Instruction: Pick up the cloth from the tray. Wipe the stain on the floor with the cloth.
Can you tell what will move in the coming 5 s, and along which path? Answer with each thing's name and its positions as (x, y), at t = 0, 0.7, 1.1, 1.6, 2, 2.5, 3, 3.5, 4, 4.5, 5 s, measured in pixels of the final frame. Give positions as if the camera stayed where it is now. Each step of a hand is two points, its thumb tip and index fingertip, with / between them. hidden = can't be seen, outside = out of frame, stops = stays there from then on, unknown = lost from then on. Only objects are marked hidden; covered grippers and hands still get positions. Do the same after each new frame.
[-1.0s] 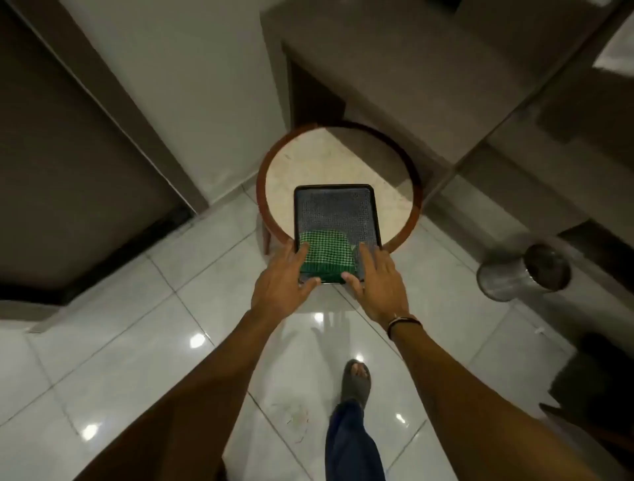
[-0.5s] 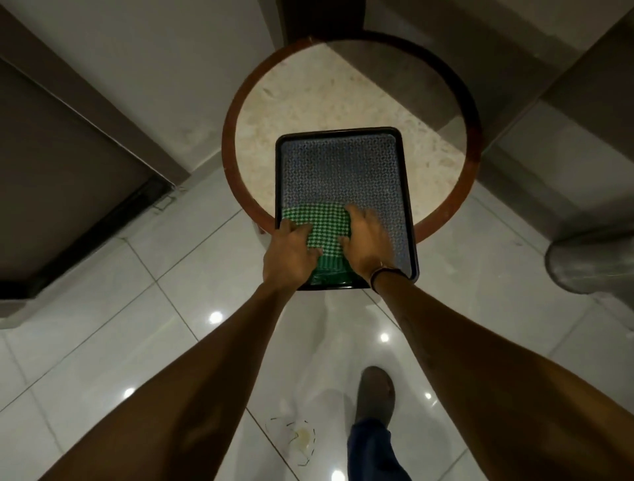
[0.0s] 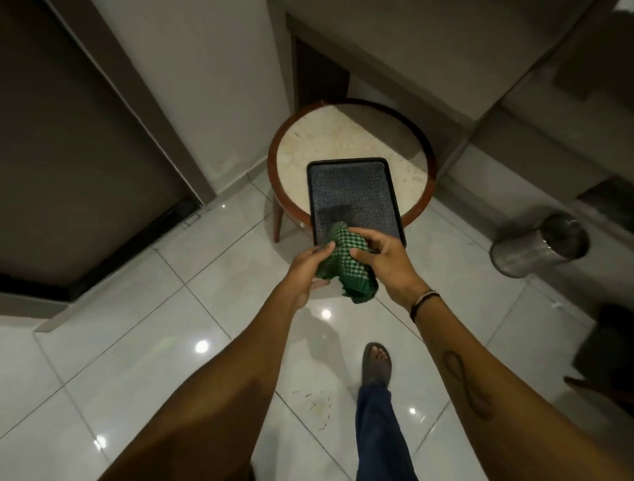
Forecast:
green checkered cloth: (349, 261) outside outside (304, 437) (312, 450) (332, 430) (340, 398) (340, 392) (328, 393) (327, 379) (347, 389)
left hand: (335, 244)/(335, 247) outside outside (281, 441)/(282, 414) (272, 432)/(273, 409) (274, 422)/(270, 397) (272, 424)/(270, 395) (273, 425)/(266, 394) stops
right hand: (353, 256)/(349, 235) outside outside (305, 445)/(319, 423) (303, 450)/(315, 430) (326, 426)/(343, 415) (336, 391)/(351, 383) (336, 385)/(354, 380) (322, 386)/(335, 374) (321, 372)/(334, 362) (342, 381)/(357, 376)

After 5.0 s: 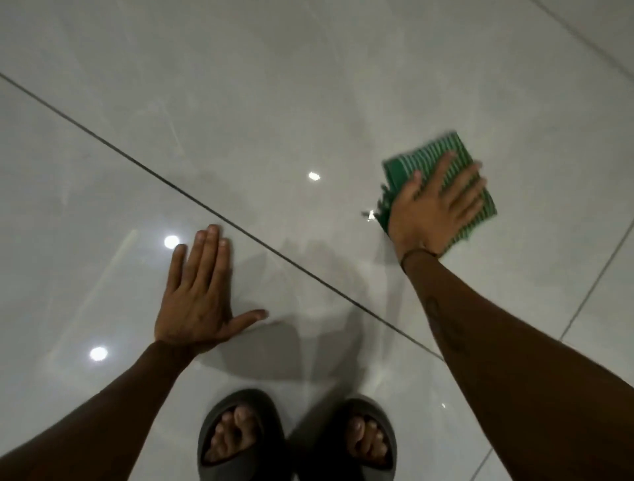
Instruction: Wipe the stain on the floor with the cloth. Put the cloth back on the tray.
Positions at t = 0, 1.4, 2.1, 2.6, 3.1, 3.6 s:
green checkered cloth: (436, 188) (312, 202) (307, 326) hidden hidden hidden
left hand: (262, 311)/(220, 239) (254, 290)/(216, 237) (287, 305)/(278, 306) unknown
right hand: (418, 173)/(456, 154) (277, 203)/(302, 162) (328, 316)/(328, 285) unknown

